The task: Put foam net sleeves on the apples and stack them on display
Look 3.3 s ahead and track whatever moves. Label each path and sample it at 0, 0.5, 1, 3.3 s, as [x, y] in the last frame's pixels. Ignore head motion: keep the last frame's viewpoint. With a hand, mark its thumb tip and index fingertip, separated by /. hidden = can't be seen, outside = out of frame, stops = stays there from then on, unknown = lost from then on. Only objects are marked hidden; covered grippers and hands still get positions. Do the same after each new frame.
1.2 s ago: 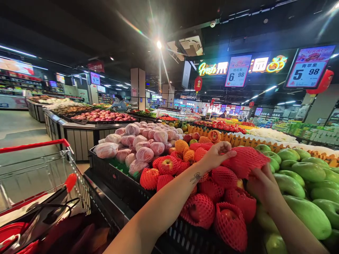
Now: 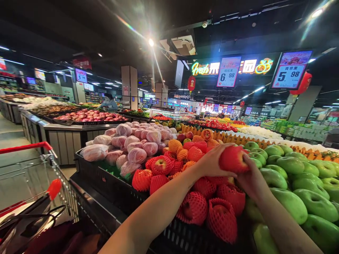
red apple: [237, 159] [196, 133] [180, 137] [190, 147]
red foam net sleeve: [233, 159] [196, 132] [181, 136] [190, 146]
left hand: [241, 180]/[236, 145] [202, 141]/[189, 127] [186, 142]/[170, 131] [191, 152]/[185, 142]
right hand: [241, 153]/[233, 150] [226, 162]/[227, 157] [223, 166]/[224, 161] [212, 187]/[215, 174]

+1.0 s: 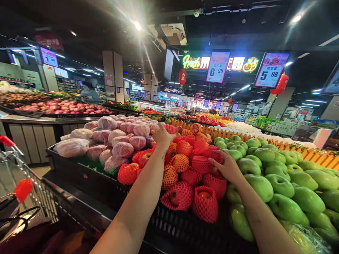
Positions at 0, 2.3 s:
red apple: [169, 131] [179, 141]
red foam net sleeve: [169, 130] [179, 140]
left hand: [175, 135]/[159, 124] [179, 145]/[174, 136]
right hand: [209, 157]/[210, 153] [198, 177]/[202, 165]

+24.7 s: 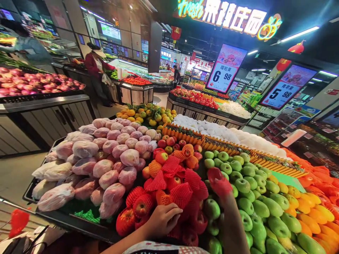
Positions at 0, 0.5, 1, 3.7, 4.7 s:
red foam net sleeve: hidden [194, 230] [178, 204] [180, 195] [179, 198]
red apple: hidden [183, 225] [177, 205] [180, 197] [178, 200]
left hand: [177, 213]/[183, 213] [185, 251]/[190, 210] [169, 207]/[173, 196] [180, 222]/[182, 224] [181, 233]/[183, 232]

